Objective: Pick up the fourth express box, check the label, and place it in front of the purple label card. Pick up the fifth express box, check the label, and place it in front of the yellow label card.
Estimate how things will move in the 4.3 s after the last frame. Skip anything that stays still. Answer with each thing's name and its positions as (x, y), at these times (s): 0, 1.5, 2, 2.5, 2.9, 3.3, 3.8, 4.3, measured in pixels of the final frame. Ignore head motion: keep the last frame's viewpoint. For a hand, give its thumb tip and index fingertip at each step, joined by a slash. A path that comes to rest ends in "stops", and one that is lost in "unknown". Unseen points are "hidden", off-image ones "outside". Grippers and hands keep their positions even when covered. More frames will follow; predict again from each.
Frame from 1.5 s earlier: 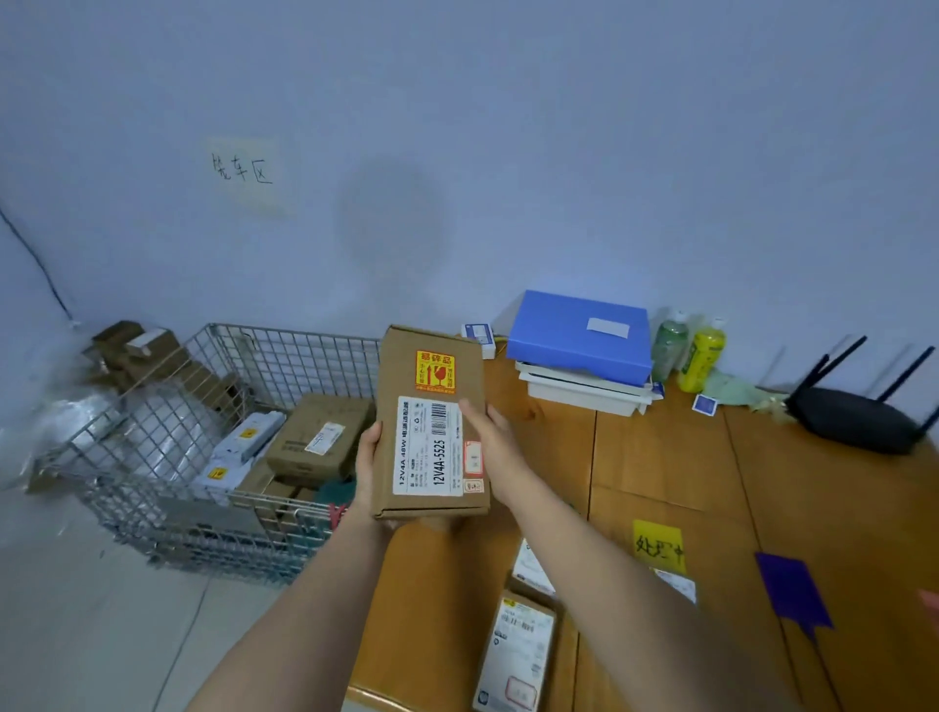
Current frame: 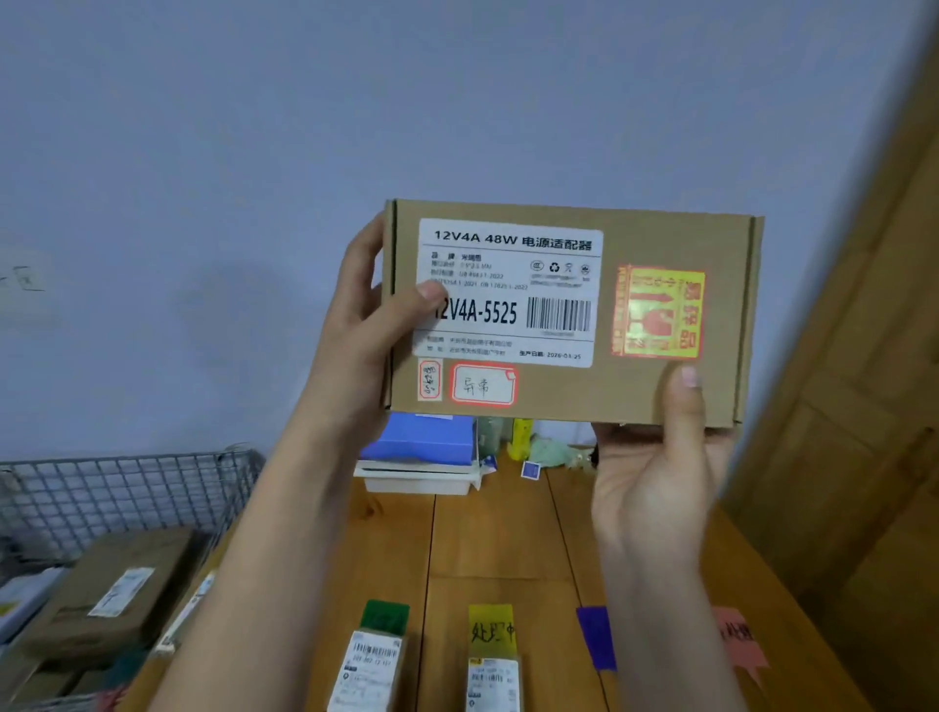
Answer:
flat brown power adapter box: (572, 313) (606, 605) outside outside outside outside stops
taped cardboard box with white shipping label: hidden (231, 605) (231, 605) (231, 605) (231, 605) (231, 605) (236, 595) (274, 529)
left hand: (433, 293)/(420, 222) (614, 598)/(583, 598) outside outside (587, 651)/(593, 652) (332, 609)/(340, 617) (236, 639)/(201, 617) (215, 548)/(267, 557)
right hand: (667, 373)/(690, 352) (658, 592)/(663, 579) outside outside (636, 656)/(635, 645) (415, 588)/(413, 597) (231, 634)/(224, 616) (279, 527)/(270, 532)

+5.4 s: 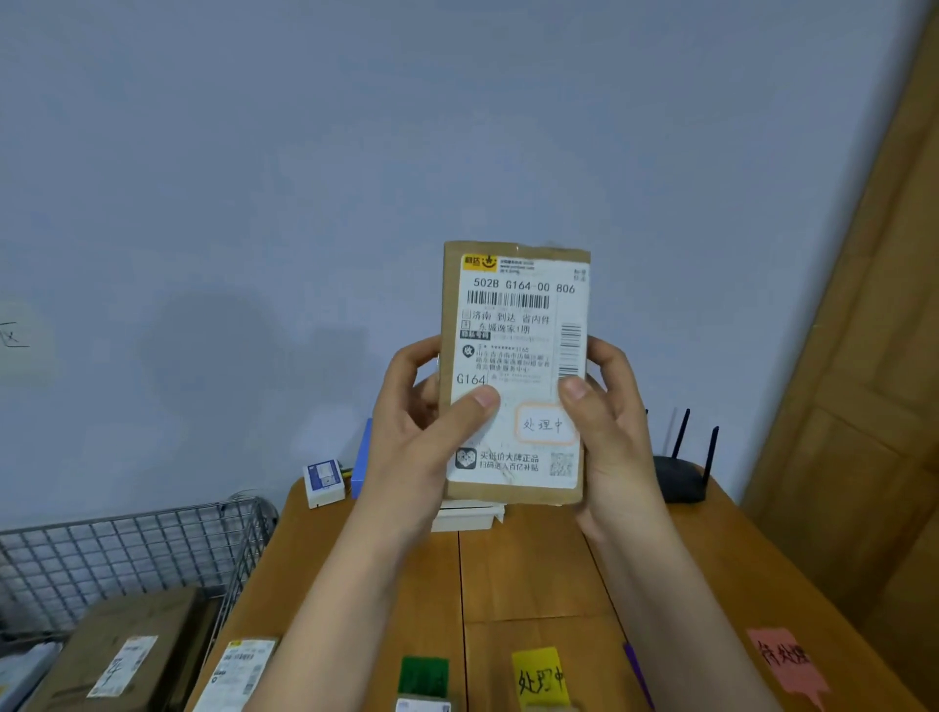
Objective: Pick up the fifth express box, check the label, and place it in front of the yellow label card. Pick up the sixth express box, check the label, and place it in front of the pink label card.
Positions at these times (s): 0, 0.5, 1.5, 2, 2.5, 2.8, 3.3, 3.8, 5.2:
taped cardboard box with white shipping label: (515, 373) (509, 423) outside outside outside outside outside outside outside
small cardboard box with white label and fragile sticker: (302, 698) (302, 698) (302, 698) (302, 698) (302, 698) (302, 698) (302, 698) (302, 698) (326, 652)
left hand: (489, 404)/(470, 354) (499, 435)/(482, 419) outside outside outside outside outside outside (276, 685)/(298, 692)
right hand: (543, 396)/(556, 346) (542, 425)/(534, 416) outside outside outside outside outside outside (343, 653)/(352, 653)

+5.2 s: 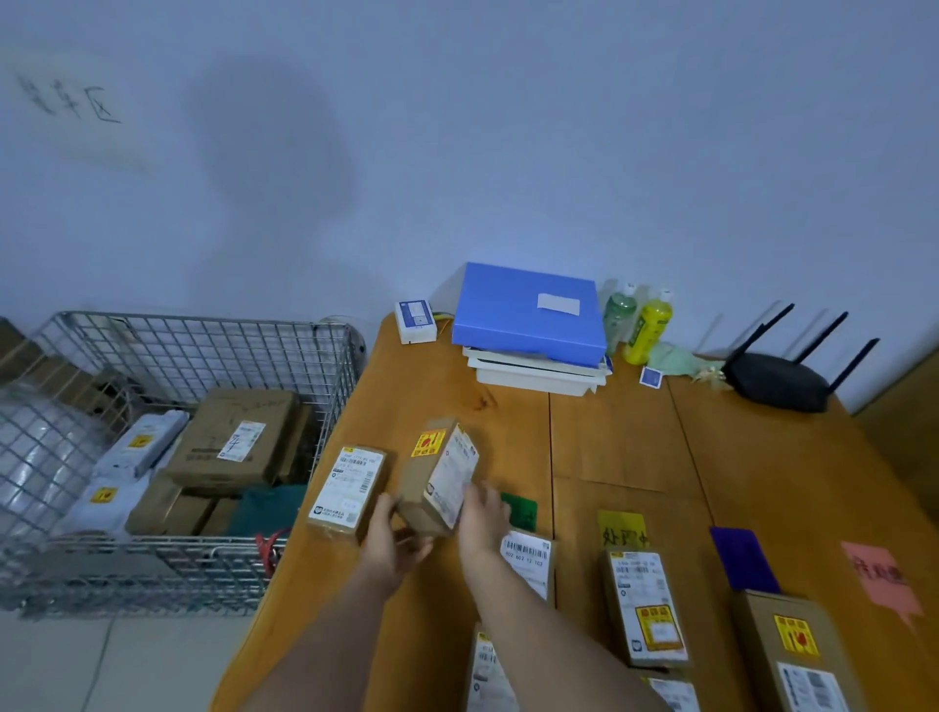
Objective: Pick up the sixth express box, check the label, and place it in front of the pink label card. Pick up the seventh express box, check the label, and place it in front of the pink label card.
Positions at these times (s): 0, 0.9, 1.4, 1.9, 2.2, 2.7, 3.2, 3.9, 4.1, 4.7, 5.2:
small cardboard box with white label and fragile sticker: (437, 476) (563, 357) (782, 267) (682, 349) (654, 508) (805, 614) (934, 653) outside (935, 677) outside outside
left hand: (403, 496)/(419, 504) (579, 373)/(563, 349) (876, 297)/(812, 226) (726, 355)/(683, 335) (696, 507)/(679, 511) (845, 606)/(829, 613) outside/(894, 611) outside outside outside/(888, 630) (752, 549)/(715, 538)
right hand: (466, 484)/(468, 483) (600, 332)/(598, 299) outside/(873, 124) (763, 320)/(718, 307) (712, 488)/(683, 498) (878, 604)/(841, 618) outside outside outside outside (845, 554)/(861, 571)

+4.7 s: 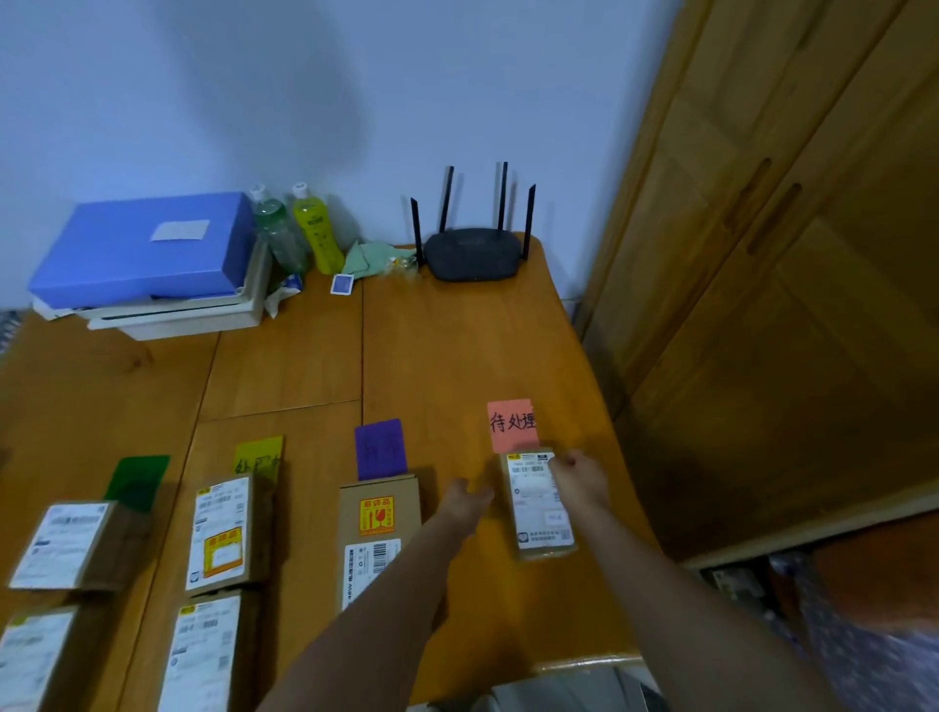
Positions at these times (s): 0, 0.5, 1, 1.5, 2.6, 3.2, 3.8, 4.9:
small cardboard box with white label and fragile sticker: (537, 502) (532, 476) stops
small cardboard box with white shipping label: outside outside outside outside (66, 274) outside hidden (565, 611)
left hand: (493, 487)/(468, 481) (256, 458)/(249, 454) outside outside outside unknown
right hand: (549, 460)/(552, 464) (355, 434)/(347, 450) (57, 496)/(46, 515) outside (10, 314)/(41, 282) unknown

